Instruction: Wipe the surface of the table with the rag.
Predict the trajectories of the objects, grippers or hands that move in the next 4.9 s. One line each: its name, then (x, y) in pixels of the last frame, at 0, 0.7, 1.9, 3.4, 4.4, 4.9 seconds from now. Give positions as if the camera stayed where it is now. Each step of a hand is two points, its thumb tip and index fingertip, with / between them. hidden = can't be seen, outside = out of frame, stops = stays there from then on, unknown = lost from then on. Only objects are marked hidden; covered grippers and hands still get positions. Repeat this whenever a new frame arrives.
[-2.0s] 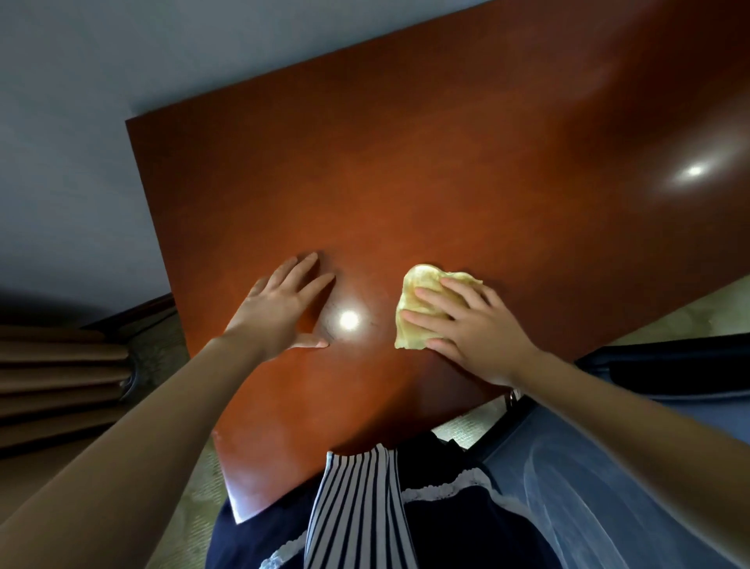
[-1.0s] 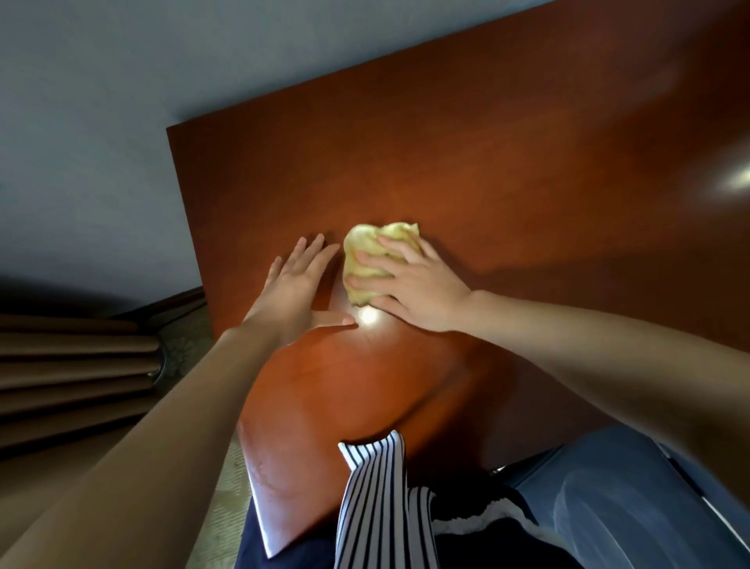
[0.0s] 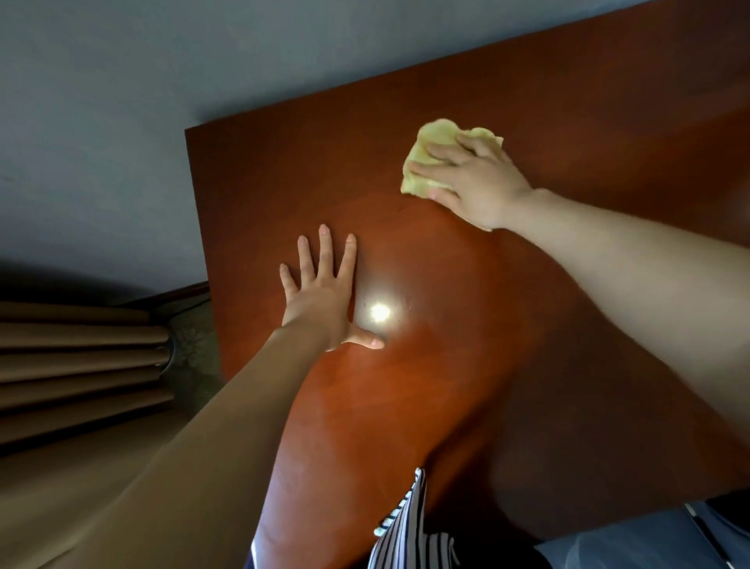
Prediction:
yellow rag: (445, 158) (450, 335) (422, 89) (357, 94) (510, 114) (406, 70)
left hand: (383, 347)/(348, 233) (388, 331)/(347, 231) (398, 238)/(339, 157) stops
right hand: (422, 187)/(407, 162) (457, 381)/(431, 359) (398, 123)/(384, 99) (326, 122)/(315, 105) (497, 138)/(483, 109) (380, 90)/(371, 69)

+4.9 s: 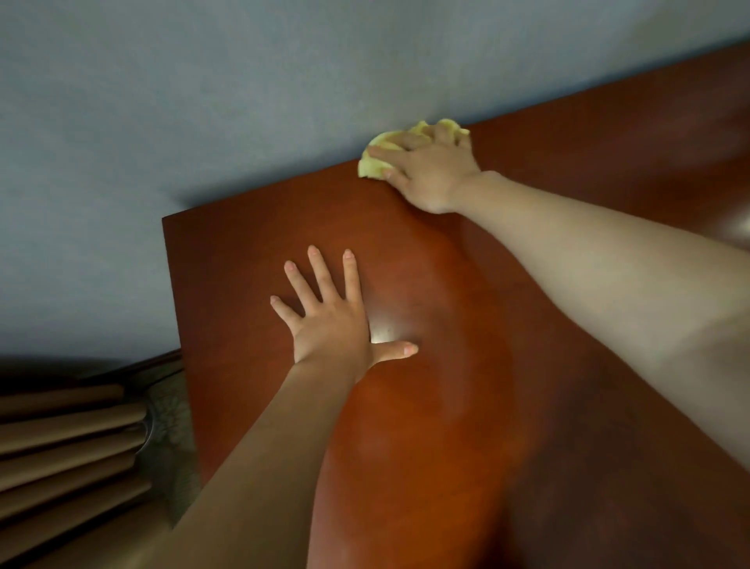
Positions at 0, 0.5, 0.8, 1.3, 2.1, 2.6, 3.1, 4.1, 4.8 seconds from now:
yellow rag: (410, 147) (301, 196) (407, 199) (491, 402) (586, 148) (488, 242) (556, 465) (587, 253) (582, 541)
left hand: (420, 344)/(344, 247) (414, 343)/(341, 248) (415, 343)/(341, 248) (422, 348)/(364, 250) (470, 382)/(416, 260) (436, 334)/(414, 255) (488, 418)/(459, 333) (519, 496)/(471, 361) outside/(509, 478)
right hand: (383, 169)/(371, 145) (302, 222)/(277, 207) (399, 235)/(373, 213) (521, 456)/(477, 433) (551, 167)/(544, 138) (460, 282)/(443, 244) (569, 532)/(526, 484) (546, 285)/(536, 245) outside/(541, 545)

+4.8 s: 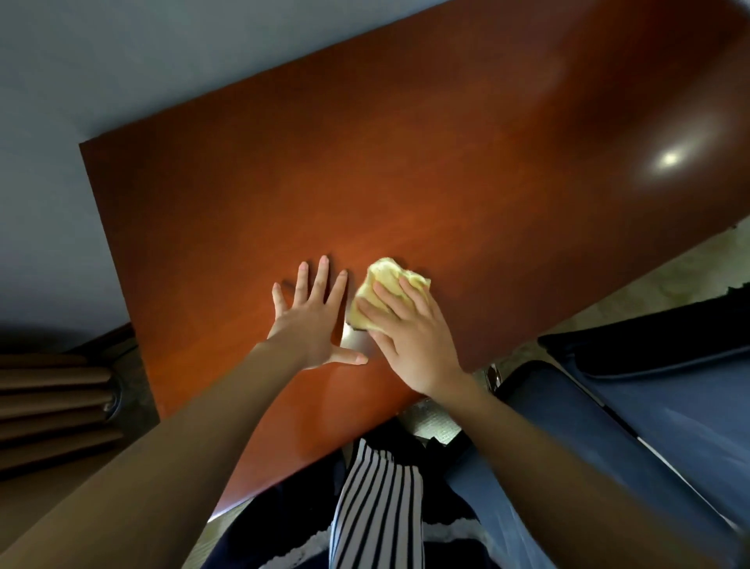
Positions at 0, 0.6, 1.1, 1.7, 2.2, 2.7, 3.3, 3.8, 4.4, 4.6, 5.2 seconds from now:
yellow rag: (387, 293) (496, 238) (416, 239) (454, 351) (450, 326) (249, 435) (357, 398) (310, 275) (279, 378) (347, 342) (325, 229)
left hand: (368, 361)/(341, 268) (361, 377)/(347, 274) (349, 355)/(343, 273) (338, 405)/(324, 314) (261, 494)/(258, 382) (223, 513)/(209, 398) (213, 488)/(199, 384) (212, 436)/(155, 360) (226, 445)/(155, 362) (229, 447)/(155, 362) (214, 435)/(151, 365)
right hand: (374, 331)/(363, 303) (475, 264)/(467, 235) (386, 273)/(376, 243) (447, 381)/(434, 351) (417, 339)/(423, 308) (219, 477)/(214, 436) (342, 420)/(332, 385) (288, 295)/(281, 266) (290, 419)/(267, 402) (356, 379)/(333, 359) (310, 253)/(292, 232)

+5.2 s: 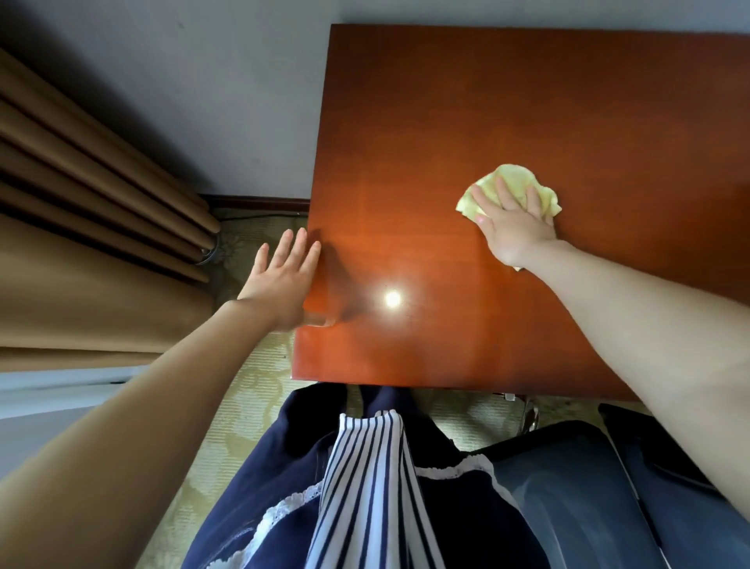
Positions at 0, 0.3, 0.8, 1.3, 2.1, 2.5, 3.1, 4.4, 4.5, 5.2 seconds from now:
yellow rag: (507, 199) (396, 214) (365, 347) (591, 368) (464, 359) (601, 360) (594, 216) (719, 336) (699, 336) (393, 326)
left hand: (335, 319)/(315, 236) (296, 320)/(272, 260) (328, 309)/(322, 241) (404, 351)/(423, 272) (435, 331)/(455, 249) (455, 326)/(467, 235) (456, 324)/(468, 233) (457, 321)/(469, 235) (461, 320)/(471, 239) (290, 365)/(325, 293)
right hand: (482, 214)/(474, 187) (362, 245)/(350, 220) (349, 383)/(341, 356) (572, 383)/(571, 353) (444, 388)/(446, 361) (572, 373)/(576, 342) (541, 225)/(556, 195) (673, 328)/(697, 310) (645, 325)/(669, 307) (354, 327)/(378, 300)

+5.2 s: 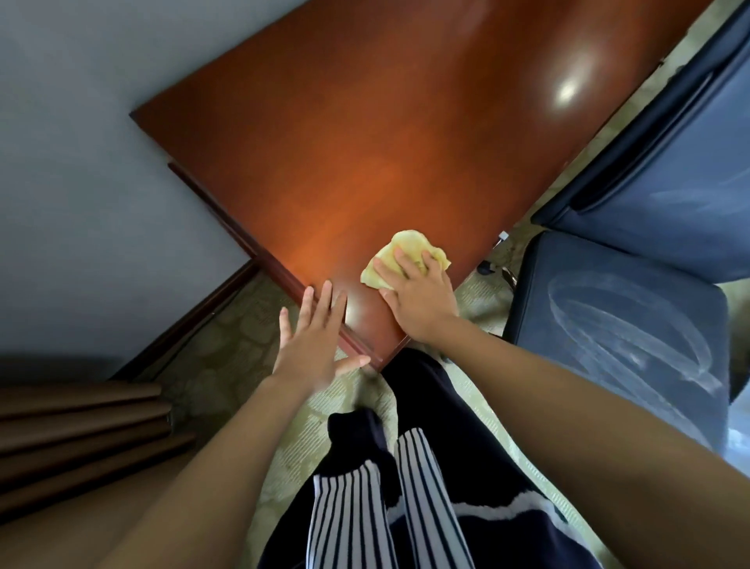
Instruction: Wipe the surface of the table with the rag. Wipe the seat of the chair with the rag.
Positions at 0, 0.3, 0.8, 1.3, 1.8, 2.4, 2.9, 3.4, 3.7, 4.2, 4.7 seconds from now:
yellow rag: (404, 260) (380, 312) (595, 395) outside outside outside outside (707, 430) (671, 435) (702, 466) (671, 411)
black leather swivel chair: (627, 328) (627, 328) (627, 328) (627, 328) (627, 328) (627, 328) (627, 328) (627, 328) (618, 356) (621, 369) (613, 363)
left hand: (372, 352)/(340, 286) (366, 381)/(333, 316) (614, 367)/(604, 323) outside outside outside outside (626, 446)/(581, 399) (616, 439)/(578, 398) (649, 469)/(578, 401) (632, 454)/(575, 409)
right hand: (382, 287)/(376, 257) (366, 334)/(356, 316) (585, 365)/(581, 322) outside outside outside outside (691, 437)/(691, 416) (647, 449)/(649, 425) (684, 475)/(686, 453) (644, 421)/(649, 402)

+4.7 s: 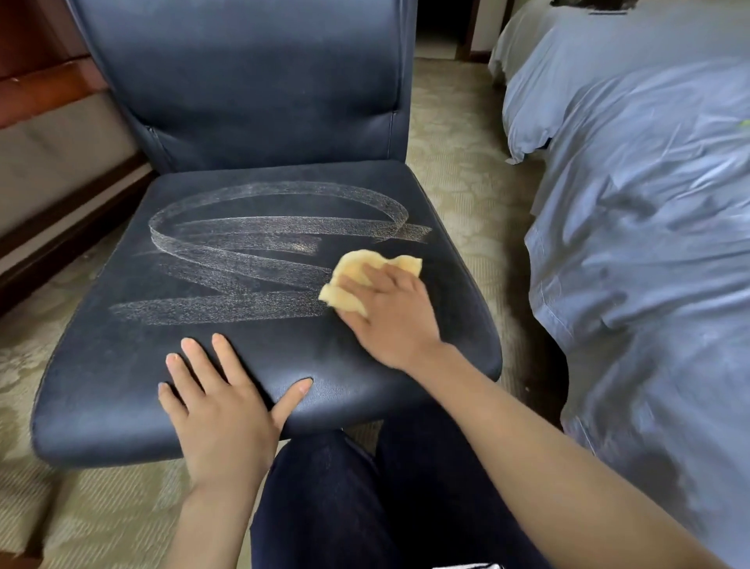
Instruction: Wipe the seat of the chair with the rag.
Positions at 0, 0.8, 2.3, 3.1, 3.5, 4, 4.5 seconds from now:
yellow rag: (367, 277) (441, 272) (344, 285) (485, 271) (392, 252) (364, 348) (496, 271)
black leather swivel chair: (275, 264) (277, 271) (290, 273) (294, 278) stops
left hand: (307, 367)/(217, 357) (318, 369)/(225, 348) (340, 382)/(259, 355) (351, 386)/(272, 355) (362, 385)/(281, 348) (354, 392)/(278, 355) (365, 385)/(288, 349)
right hand: (342, 314)/(339, 285) (406, 289)/(407, 266) (317, 316)/(312, 294) (475, 286)/(471, 265) (364, 264)/(353, 256) (363, 389)/(343, 350) (487, 287)/(494, 261)

